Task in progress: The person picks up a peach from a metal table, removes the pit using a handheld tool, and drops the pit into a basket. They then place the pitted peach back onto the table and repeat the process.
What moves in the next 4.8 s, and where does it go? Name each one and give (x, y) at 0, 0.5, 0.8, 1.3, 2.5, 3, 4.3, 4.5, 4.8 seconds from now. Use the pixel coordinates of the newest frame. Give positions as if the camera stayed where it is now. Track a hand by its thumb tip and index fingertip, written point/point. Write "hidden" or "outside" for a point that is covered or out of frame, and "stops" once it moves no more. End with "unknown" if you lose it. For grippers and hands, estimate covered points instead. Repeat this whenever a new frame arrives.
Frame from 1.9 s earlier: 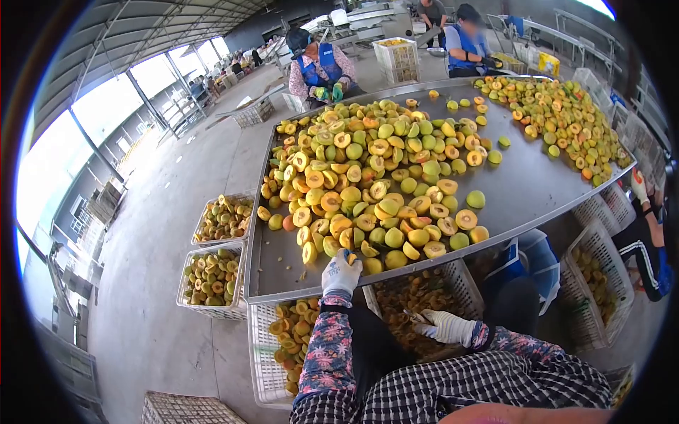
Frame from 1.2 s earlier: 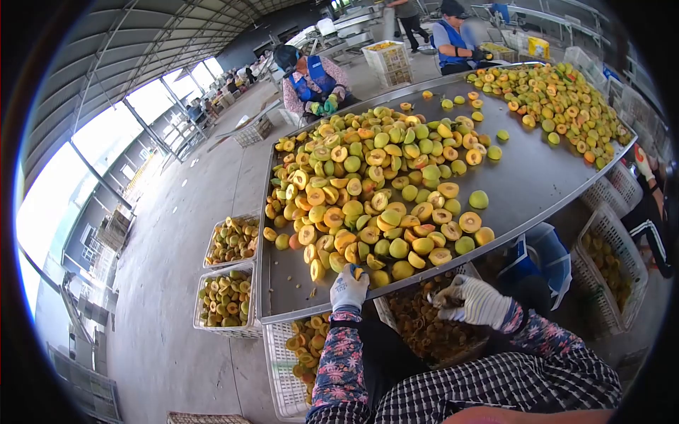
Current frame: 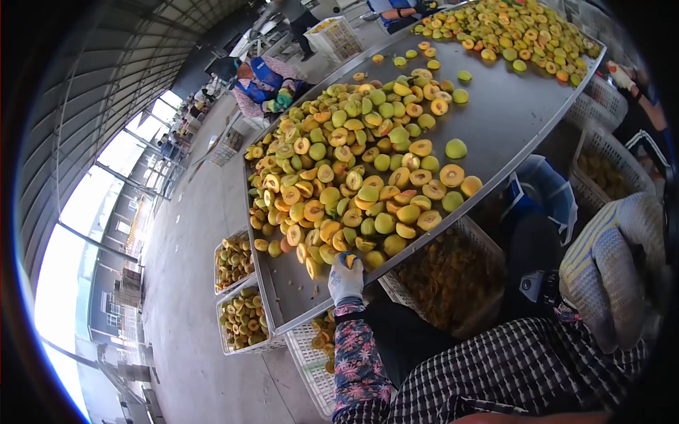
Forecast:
wooden-handled pitting tool: hidden hidden (549, 312) (421, 257) (418, 269) (419, 280) (423, 287) (426, 287) (440, 282)
yellow peach half: (349, 260) (341, 261) (351, 261) (397, 258) (398, 272) (403, 272) (414, 273) (418, 274) (404, 280)
left hand: (358, 258)/(346, 255) (339, 255)/(336, 251) (328, 259)/(345, 247) (374, 259)/(382, 233) (366, 259)/(385, 254) (370, 263)/(393, 255) (387, 247)/(407, 259) (389, 249)/(409, 261) (372, 260)/(394, 264)
right hand: (548, 220)/(496, 213) (568, 231)/(511, 236) (563, 223)/(502, 246) (425, 273)/(422, 254) (423, 282)/(421, 266) (417, 294)/(413, 283) (423, 289)/(444, 304) (430, 288)/(447, 303) (442, 286)/(452, 298)

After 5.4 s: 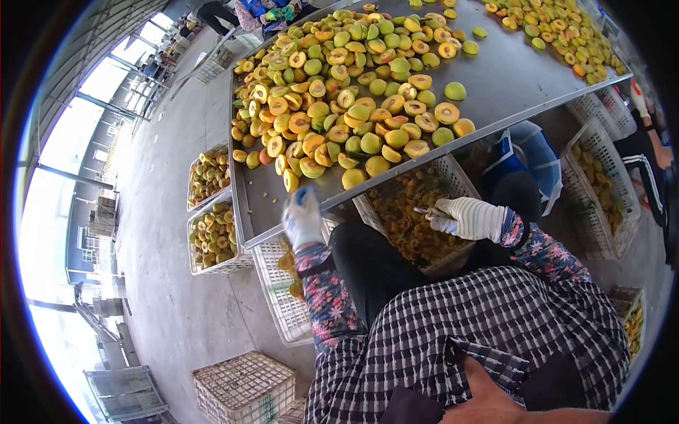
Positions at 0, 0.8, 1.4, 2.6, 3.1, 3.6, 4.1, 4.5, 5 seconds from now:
wooden-handled pitting tool: (429, 212) (423, 213) (405, 191) (411, 210) (412, 207) (415, 210) (447, 208) (441, 205) (446, 197)
yellow peach half: (353, 178) (330, 173) (388, 188) (404, 195) (407, 196) (412, 197) hidden hidden hidden
yellow peach half: hidden hidden (350, 172) (350, 172) (350, 172) (350, 172) (350, 172) (348, 170) (334, 158)
left hand: (316, 189)/(305, 190) (301, 172)/(319, 150) (357, 172)/(380, 166) (384, 170)/(400, 175) (385, 171)/(402, 179) (393, 171)/(408, 180) (290, 216)/(295, 215) (348, 166)/(332, 169) (335, 153)/(329, 148)
right hand: (434, 225)/(439, 217) (425, 227)/(426, 219) (409, 208)/(416, 192) (408, 216)/(409, 227) (416, 207)/(416, 233) (420, 210)/(419, 235) (450, 224)/(451, 211) (450, 221)/(441, 197) (452, 219)/(439, 191)

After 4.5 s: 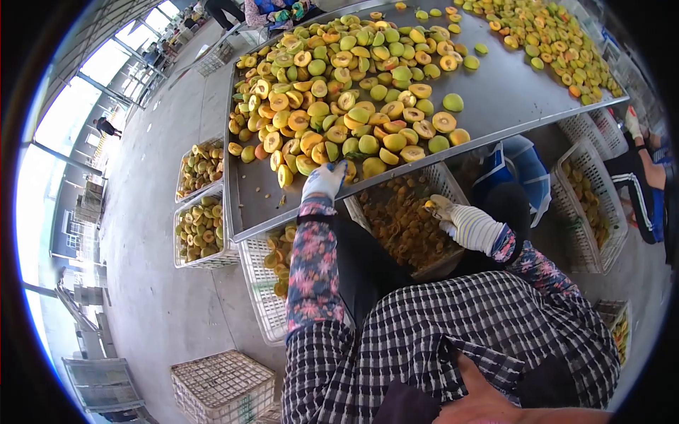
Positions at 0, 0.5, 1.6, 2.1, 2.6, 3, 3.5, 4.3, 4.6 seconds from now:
wooden-handled pitting tool: (435, 209) (441, 201) (434, 200) (431, 198) (411, 215) (413, 223) (412, 227) (411, 224) (416, 228)
yellow peach half: (345, 170) (333, 155) (393, 203) (397, 206) (399, 206) (401, 213) (400, 219) (404, 215) (410, 215)
left hand: (345, 166)/(328, 168) (334, 151)/(328, 146) (375, 189)/(392, 184) (375, 189)/(392, 185) (375, 191)/(396, 188) (378, 192)/(400, 195) (374, 188)/(401, 198) (377, 183)/(401, 198) (391, 182)/(412, 201)
right hand: (443, 224)/(435, 200) (446, 222)/(434, 194) (438, 216)/(435, 191) (433, 213)/(435, 178) (414, 225)/(416, 214) (420, 233)/(421, 224) (414, 221)/(404, 233) (412, 229)/(418, 248) (419, 230)/(425, 248)

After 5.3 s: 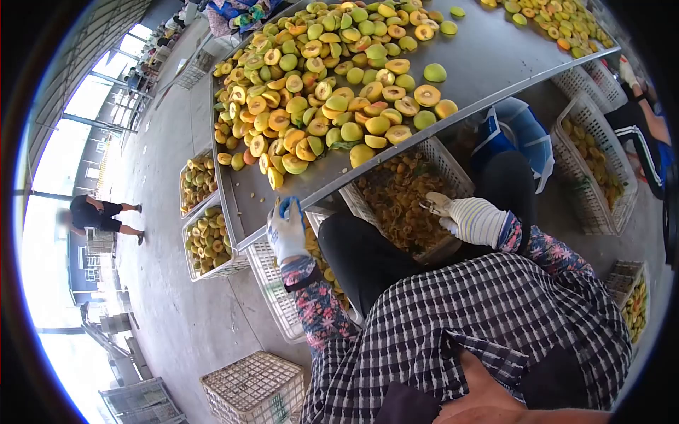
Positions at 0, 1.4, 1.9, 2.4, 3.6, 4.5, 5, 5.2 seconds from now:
wooden-handled pitting tool: (433, 207) (395, 165) (399, 167) (401, 198) (402, 170) (407, 158) (413, 160) (415, 161)
yellow peach half: (362, 156) (386, 184) (379, 188) (384, 192) (389, 182) (380, 195) hidden hidden
left hand: (295, 200)/(290, 201) (384, 174)/(389, 159) (355, 179)/(374, 170) (382, 187)/(381, 173) (393, 185)/(382, 165) (352, 188)/(374, 177) (288, 172)/(271, 172) (288, 160)/(272, 164)
right hand: (444, 223)/(444, 208) (393, 191)/(400, 162) (410, 186)/(418, 175) (403, 204)/(405, 201) (391, 180)/(387, 165) (404, 168)/(407, 169) (410, 171)/(411, 169) (411, 170)/(410, 167)

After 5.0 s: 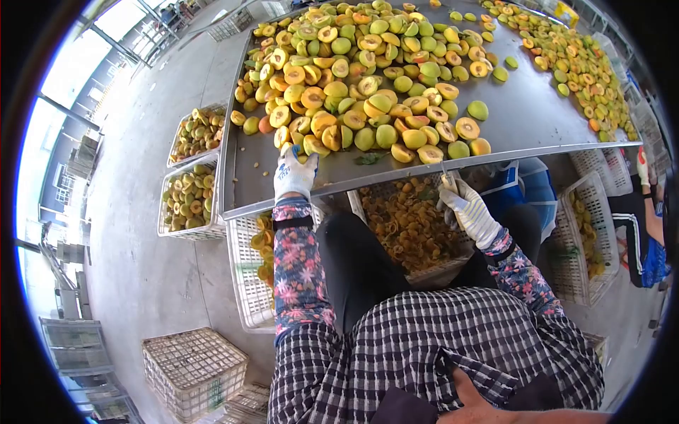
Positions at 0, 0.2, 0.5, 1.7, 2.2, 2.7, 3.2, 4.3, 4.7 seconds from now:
wooden-handled pitting tool: (448, 182) (448, 184) (446, 190) (419, 208) (418, 213) (421, 215) (419, 215) (438, 225) (437, 228)
yellow peach half: hidden (307, 142) (308, 146) (410, 196) (411, 198) (413, 199) (415, 199) (373, 202) hidden
left hand: (313, 152)/(293, 146) (316, 140)/(294, 139) (314, 152)/(295, 138) (395, 181)/(405, 175) (397, 182)/(407, 176) (400, 179)/(412, 178) (397, 177)/(415, 180) (360, 175)/(368, 178) (272, 203)/(263, 200)
right hand: (444, 192)/(442, 190) (443, 192)/(440, 189) (442, 198)/(438, 196) (419, 227)/(418, 220) (424, 227)/(418, 227) (425, 216)/(412, 226) (417, 224)/(415, 217) (440, 228)/(439, 248) (439, 243)/(440, 226)

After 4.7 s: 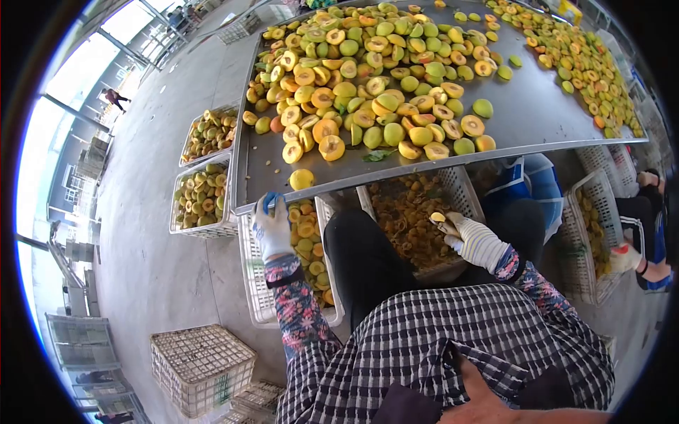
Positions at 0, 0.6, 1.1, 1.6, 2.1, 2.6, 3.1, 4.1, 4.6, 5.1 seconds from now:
wooden-handled pitting tool: (445, 224) (446, 222) (446, 216) (438, 201) (426, 212) (437, 221) (435, 223) (452, 228) (443, 236) (441, 239)
yellow peach half: (331, 147) (328, 133) (383, 174) (423, 191) (422, 194) (426, 201) (430, 204) hidden hidden hidden
left hand: (283, 199)/(274, 197) (347, 146)/(326, 133) (363, 160)/(373, 151) (432, 188)/(424, 171) (407, 181)/(425, 179) (411, 178)/(426, 180) (430, 180)/(435, 192) (307, 194)/(300, 194) (332, 127)/(321, 119) (346, 144)/(325, 132)
right hand: (446, 239)/(447, 222) (451, 234)/(448, 212) (450, 228)/(446, 200) (438, 213)/(441, 201) (426, 225)/(417, 213) (431, 227)/(424, 224) (431, 233)/(432, 218) (457, 244)/(457, 225) (449, 250)/(453, 231) (444, 251)/(446, 235)

